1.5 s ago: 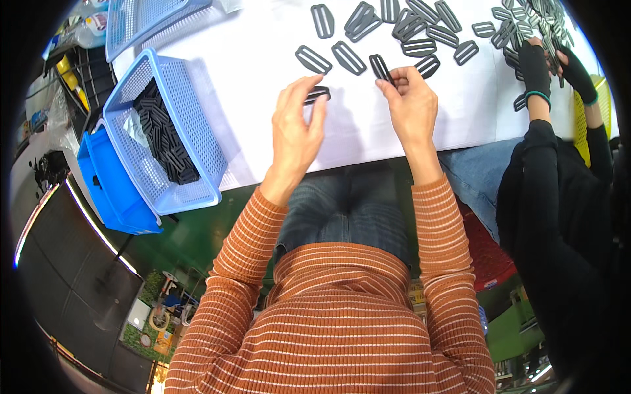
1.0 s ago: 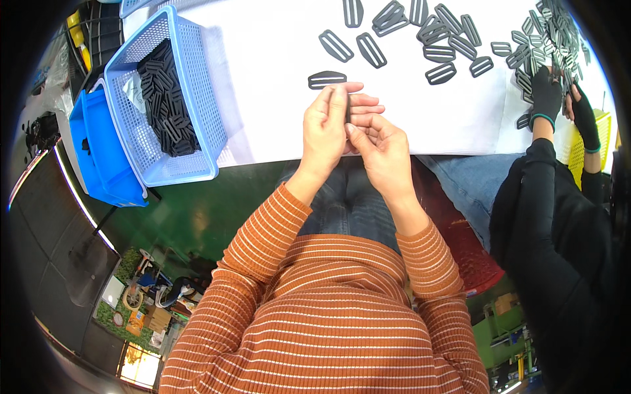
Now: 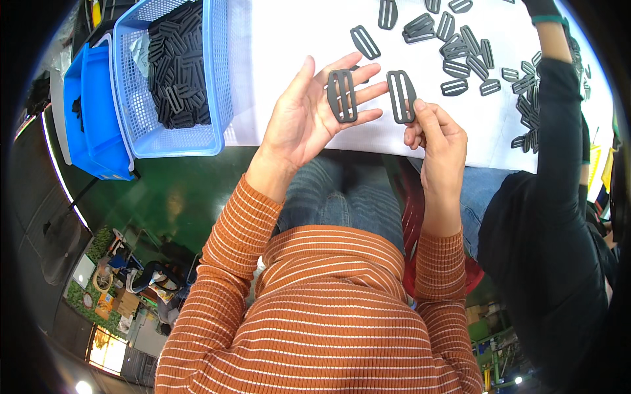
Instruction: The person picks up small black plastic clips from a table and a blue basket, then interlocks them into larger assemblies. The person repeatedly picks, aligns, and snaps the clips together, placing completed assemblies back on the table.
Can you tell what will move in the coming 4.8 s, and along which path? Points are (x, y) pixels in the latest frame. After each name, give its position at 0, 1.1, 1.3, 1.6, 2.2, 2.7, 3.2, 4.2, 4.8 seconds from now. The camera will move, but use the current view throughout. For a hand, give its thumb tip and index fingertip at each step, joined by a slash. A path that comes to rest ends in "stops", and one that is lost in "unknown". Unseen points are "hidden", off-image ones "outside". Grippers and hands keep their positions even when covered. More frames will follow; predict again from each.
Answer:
black plastic clip: (341, 96) (318, 110) (307, 104) (306, 101) (296, 94) (306, 87) (307, 79) (320, 83) (331, 89)
black plastic clip: (400, 97) (322, 106) (310, 102) (317, 95) (309, 91) (317, 84) (317, 76) (331, 82) (343, 90)
black plastic clip: (352, 69) (352, 69) (347, 72) (355, 81) (325, 89) (336, 82) (332, 75) (342, 83) (353, 92)
black plastic clip: (366, 41) (366, 41) (366, 41) (366, 41) (366, 42) (358, 77) (348, 72) (354, 79) (363, 89)
black plastic clip: (387, 13) (387, 13) (387, 13) (387, 13) (387, 13) (387, 13) (387, 13) (375, 79) (377, 92)
left hand: (315, 57)/(359, 58) (308, 88)/(325, 80) (292, 84)/(318, 75) (307, 87)/(319, 71) (317, 96)/(314, 72) (328, 89)/(324, 65) (332, 76)/(328, 58) (339, 79)/(344, 63) (362, 93)/(357, 71)
right hand: (420, 103)/(405, 111) (348, 107)/(351, 102) (355, 75)/(358, 67) (365, 81)/(360, 86) (364, 49)/(376, 38) (374, 83)/(366, 84) (365, 77)/(362, 80) (389, 81)/(381, 84) (390, 94)/(381, 94)

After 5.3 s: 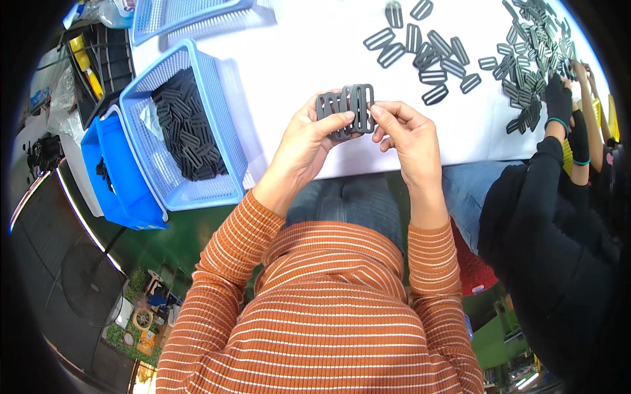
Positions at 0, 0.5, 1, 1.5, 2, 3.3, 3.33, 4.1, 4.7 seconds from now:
black plastic clip: (390, 55) (389, 55) (378, 64) (346, 94) (351, 111) (360, 130) (360, 130) (347, 119) (348, 108)
black plastic clip: (379, 38) (379, 38) (379, 38) (383, 42) (371, 105) (375, 128) (375, 129) (355, 120) (356, 106)
black plastic clip: (435, 95) (435, 95) (435, 95) (435, 95) (435, 95) (395, 124) (394, 124) (368, 132) (375, 119)
black plastic clip: (432, 76) (432, 76) (432, 76) (432, 76) (432, 76) (432, 76) (432, 76) (421, 80) (393, 121)
left hand: (348, 112)/(345, 93) outside (353, 105)/(356, 95) (331, 83)/(351, 82) (343, 105)/(354, 101) (368, 124)/(376, 115) (368, 124)/(376, 115) (352, 114)/(365, 111) (366, 115)/(368, 102)
right hand: (377, 108)/(370, 107) (401, 63)/(396, 44) (386, 82)/(388, 72) (392, 51)/(395, 42) (381, 113)/(378, 110) (409, 124)/(403, 117) (408, 125)/(403, 118) (427, 86)/(428, 72) (404, 124)/(399, 123)

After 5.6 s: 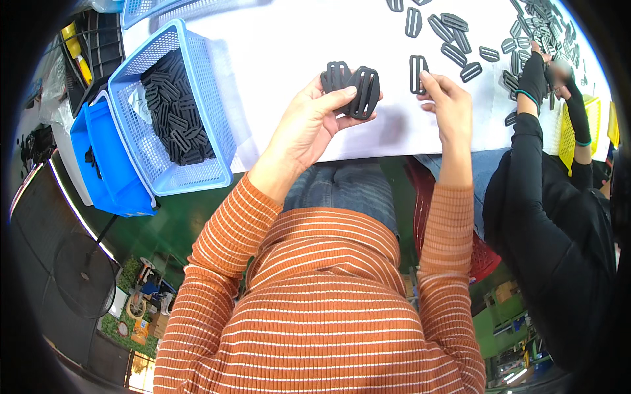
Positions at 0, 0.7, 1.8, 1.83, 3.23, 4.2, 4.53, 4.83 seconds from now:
black plastic clip: (331, 81) (346, 83) hidden hidden hidden hidden hidden hidden
black plastic clip: (339, 79) (355, 81) hidden hidden hidden hidden hidden hidden
black plastic clip: (355, 93) (374, 86) hidden hidden hidden hidden hidden hidden
black plastic clip: (366, 93) (385, 90) hidden hidden hidden hidden hidden hidden
black plastic clip: (418, 75) (399, 94) hidden hidden hidden hidden hidden hidden
black plastic clip: (413, 22) (413, 22) (406, 10) (404, 19) (381, 107) (352, 102) (349, 103) (329, 101)
black plastic clip: (394, 4) (394, 4) (382, 10) (379, 20) (362, 103) (336, 99) (338, 96) (320, 94)
black plastic clip: hidden hidden hidden hidden hidden (377, 100) (359, 105) (340, 103)
black plastic clip: (440, 29) (440, 29) (440, 29) (440, 29) (440, 29) (440, 29) (442, 27) (395, 35)
black plastic clip: (455, 22) (455, 22) (455, 22) (455, 22) (455, 22) (455, 22) (453, 21) (403, 29)
left hand: (352, 85)/(358, 75) (376, 100)/(374, 79) (375, 41)/(392, 24) (369, 50)/(387, 32) (356, 86)/(357, 80) (348, 98)/(352, 85) (353, 101)/(355, 87) (334, 97)/(339, 85)
right hand: (420, 75)/(418, 80) (413, 95)/(403, 99) (400, 29)/(399, 7) (397, 38)/(396, 17) (404, 104)/(396, 103) (391, 106)/(383, 108) (428, 30)/(447, 19) (384, 49)/(397, 29)

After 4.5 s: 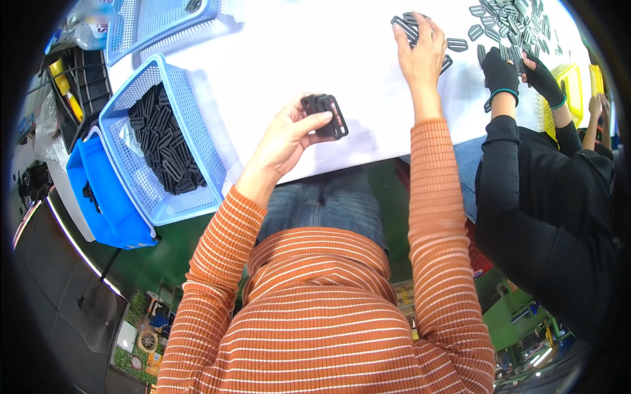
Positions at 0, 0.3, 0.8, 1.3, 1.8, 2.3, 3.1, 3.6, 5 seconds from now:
black plastic clip: (321, 115) (303, 116) (275, 115) (297, 98) (298, 91) (305, 88) (292, 104) (297, 111) (290, 113)
black plastic clip: (312, 110) (294, 111) (267, 112) (290, 95) (291, 88) (298, 86) (285, 102) (292, 109) (284, 113)
black plastic clip: (333, 116) (314, 117) (286, 114) (309, 97) (305, 93) (310, 87) (296, 103) (302, 110) (296, 112)
black plastic clip: (404, 28) (361, 44) (333, 74) (325, 86) (312, 97) (314, 87) (301, 103) (306, 111) (300, 113)
black plastic clip: (414, 19) (368, 37) (352, 38) (352, 38) (355, 39) (336, 78) (321, 100) (328, 108) (316, 109)
black plastic clip: hidden hidden hidden (359, 65) (359, 65) (359, 65) (355, 81) (330, 117) (326, 112)
black plastic clip: hidden hidden (351, 95) (351, 95) (351, 95) (351, 95) (351, 95) (351, 95) (337, 112)
left hand: (326, 113)/(327, 100) (308, 112)/(312, 100) (280, 110)/(286, 94) (301, 87)/(309, 79) (306, 83)/(312, 72) (318, 81)/(317, 68) (309, 102)/(306, 84) (311, 110)/(317, 94) (311, 114)/(307, 96)
right hand: (392, 33)/(408, 19) (353, 58)/(362, 37) (342, 78)/(343, 62) (340, 92)/(340, 92) (366, 44)/(363, 29) (352, 77)/(350, 82) (370, 79)/(365, 86) (355, 118)/(350, 107) (348, 112)/(344, 112)

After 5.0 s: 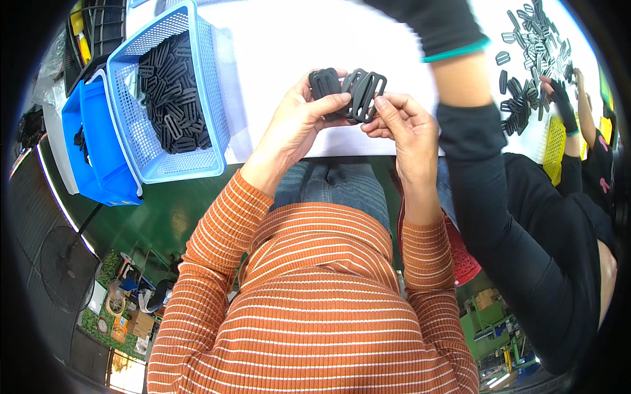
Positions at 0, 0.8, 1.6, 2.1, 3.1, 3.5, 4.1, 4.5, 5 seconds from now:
small black plastic clip: (466, 79) (466, 79) (468, 77) (408, 71) (402, 62) (397, 65) hidden hidden hidden
bunch of black plastic clips: hidden hidden hidden hidden hidden hidden hidden (519, 119) (533, 115)
left hand: (345, 93)/(341, 75) (317, 91)/(321, 80) (360, 13)/(352, 1) (386, 68)/(389, 60) (378, 69)/(386, 45) (371, 72)/(381, 49) (182, 75)/(172, 49) (355, 115)/(367, 82) unknown
right hand: (380, 100)/(375, 99) (248, 99)/(247, 87) (455, 77)/(468, 85) (413, 80)/(396, 81) (414, 81)/(418, 56) (413, 87)/(416, 59) (419, 100)/(420, 85) (465, 114)/(471, 113) outside

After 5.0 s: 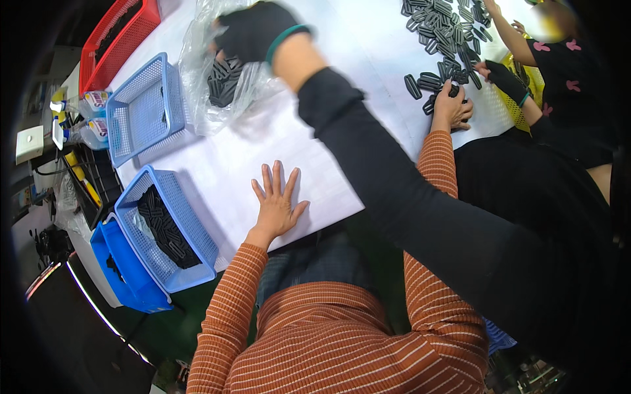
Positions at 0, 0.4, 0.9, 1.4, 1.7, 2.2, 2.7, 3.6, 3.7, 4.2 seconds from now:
bunch of black plastic clips: (440, 100) (396, 100) (387, 110) (361, 112) stops
right hand: (227, 46)/(230, 35) (380, 95)/(394, 88) (386, 119)/(404, 108) (399, 138)/(398, 133) (394, 124)/(402, 115) (387, 95)/(397, 77) (398, 118)/(426, 100) (404, 135)/(410, 116) stops

